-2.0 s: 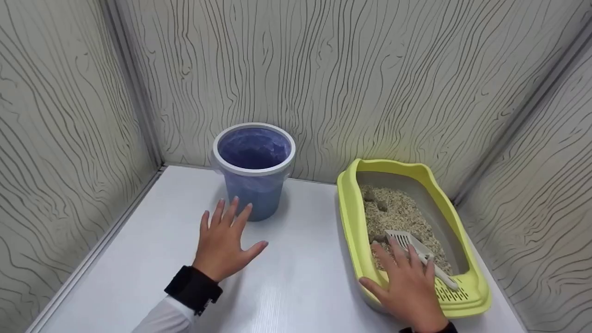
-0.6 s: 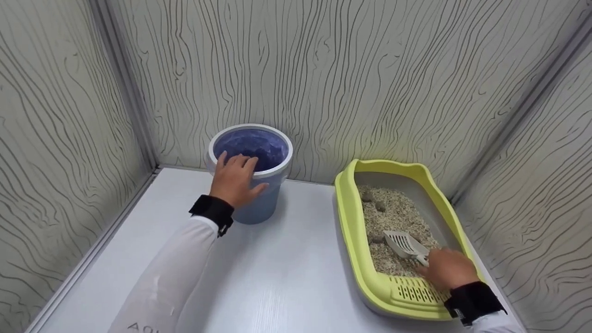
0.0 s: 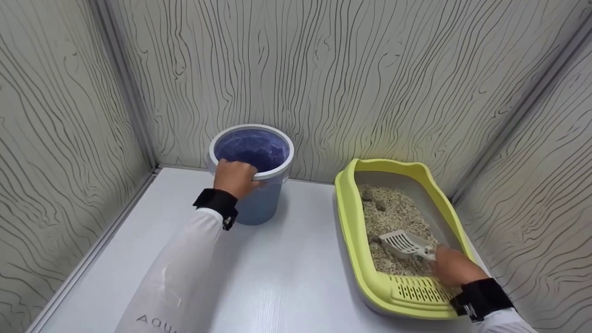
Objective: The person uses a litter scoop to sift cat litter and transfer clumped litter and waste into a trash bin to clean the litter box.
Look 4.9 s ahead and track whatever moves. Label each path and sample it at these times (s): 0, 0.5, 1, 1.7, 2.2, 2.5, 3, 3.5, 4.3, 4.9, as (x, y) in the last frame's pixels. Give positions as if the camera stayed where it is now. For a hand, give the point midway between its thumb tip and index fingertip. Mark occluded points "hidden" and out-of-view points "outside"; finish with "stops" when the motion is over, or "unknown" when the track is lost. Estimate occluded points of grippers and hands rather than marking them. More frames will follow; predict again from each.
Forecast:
blue trash bin with liner: (253, 175) (271, 191) (282, 198) stops
white slotted litter scoop: (407, 245) (417, 233) (408, 224) (389, 208) (392, 199) (402, 193) (408, 190) (403, 197) (407, 199) (408, 199)
gray litter clump: (380, 205) (380, 205) (380, 205) (383, 199) (385, 194) (392, 187) (396, 184) (393, 189) (395, 194) (405, 190)
left hand: (265, 192) (277, 215) (282, 223) stops
right hand: (439, 270) (441, 255) (429, 245) (407, 231) (407, 226) (417, 218) (424, 220) (421, 227) stops

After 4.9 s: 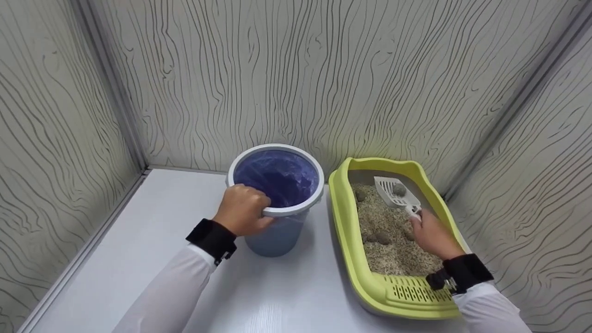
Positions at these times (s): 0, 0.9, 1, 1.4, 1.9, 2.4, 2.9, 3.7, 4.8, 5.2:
white slotted litter scoop: (402, 198) (400, 200) (400, 200) (402, 196) (397, 184) (336, 150) (292, 172) (304, 171) (398, 178) (407, 199)
gray litter clump: (399, 190) (384, 196) (384, 196) (384, 191) (378, 179) (315, 149) hidden hidden hidden hidden
right hand: (419, 227) (418, 227) (418, 227) (419, 223) (415, 209) (361, 178) (324, 185) (332, 191) (421, 204) (428, 222)

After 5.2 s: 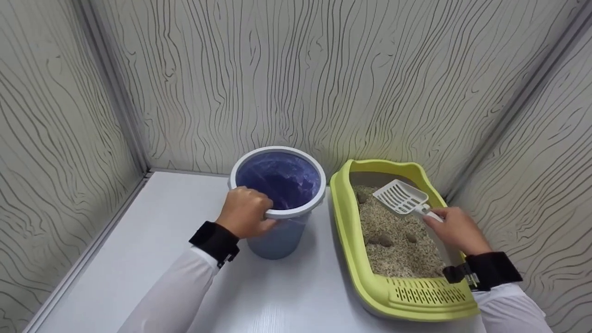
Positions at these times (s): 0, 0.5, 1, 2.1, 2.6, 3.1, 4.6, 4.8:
white slotted litter scoop: (408, 201) (397, 204) (396, 215) (375, 205) (373, 202) (377, 201) (407, 192) (406, 197)
gray litter clump: (362, 198) (362, 198) (362, 198) (362, 198) (363, 193) (367, 189) (400, 193) (398, 196)
right hand: (429, 223) (418, 225) (419, 234) (389, 226) (383, 222) (388, 220) (427, 222) (429, 226)

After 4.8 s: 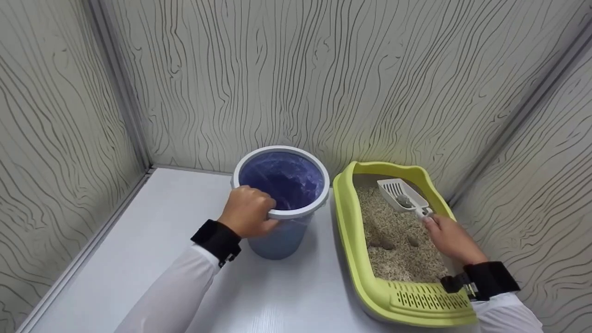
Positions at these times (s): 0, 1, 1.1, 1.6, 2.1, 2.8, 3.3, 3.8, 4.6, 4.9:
white slotted litter scoop: (410, 201) (406, 201) (405, 202) (402, 207) (397, 207) (405, 206) (400, 207) (402, 207) (389, 186) (366, 165)
gray litter clump: (402, 200) (400, 204) (400, 205) (392, 211) (392, 201) (408, 202) (385, 204) (387, 203) (374, 185) (349, 162)
right hand: (432, 232) (426, 236) (426, 236) (423, 237) (420, 239) (420, 237) (416, 237) (419, 237) (411, 219) (390, 199)

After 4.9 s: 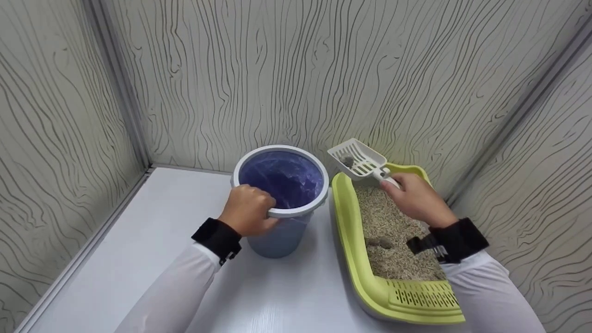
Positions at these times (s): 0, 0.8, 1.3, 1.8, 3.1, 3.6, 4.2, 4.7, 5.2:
white slotted litter scoop: (365, 164) (307, 174) (303, 178) (295, 177) (310, 173) (366, 172) (404, 186) (409, 208) (420, 248)
gray litter clump: (348, 161) (291, 175) (288, 182) (282, 178) hidden hidden hidden hidden hidden
right hand: (389, 198) (336, 200) (332, 203) (328, 198) (340, 201) (391, 206) (424, 217) (436, 237) (452, 257)

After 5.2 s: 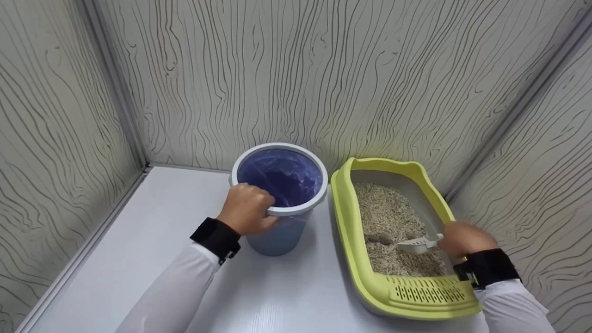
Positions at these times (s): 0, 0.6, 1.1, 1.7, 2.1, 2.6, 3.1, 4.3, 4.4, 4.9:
white slotted litter scoop: (419, 244) (416, 245) (406, 229) (379, 205) (381, 203) (389, 193) (400, 186) (391, 189) (393, 190) (393, 196)
gray litter clump: (412, 235) (412, 235) (400, 218) (378, 195) (381, 193) (389, 185) (398, 176) (389, 184) (390, 184) (380, 190)
right hand: (451, 253) (448, 258) (429, 244) (392, 227) (392, 223) (405, 221) (417, 217) (411, 221) (412, 222) (415, 226)

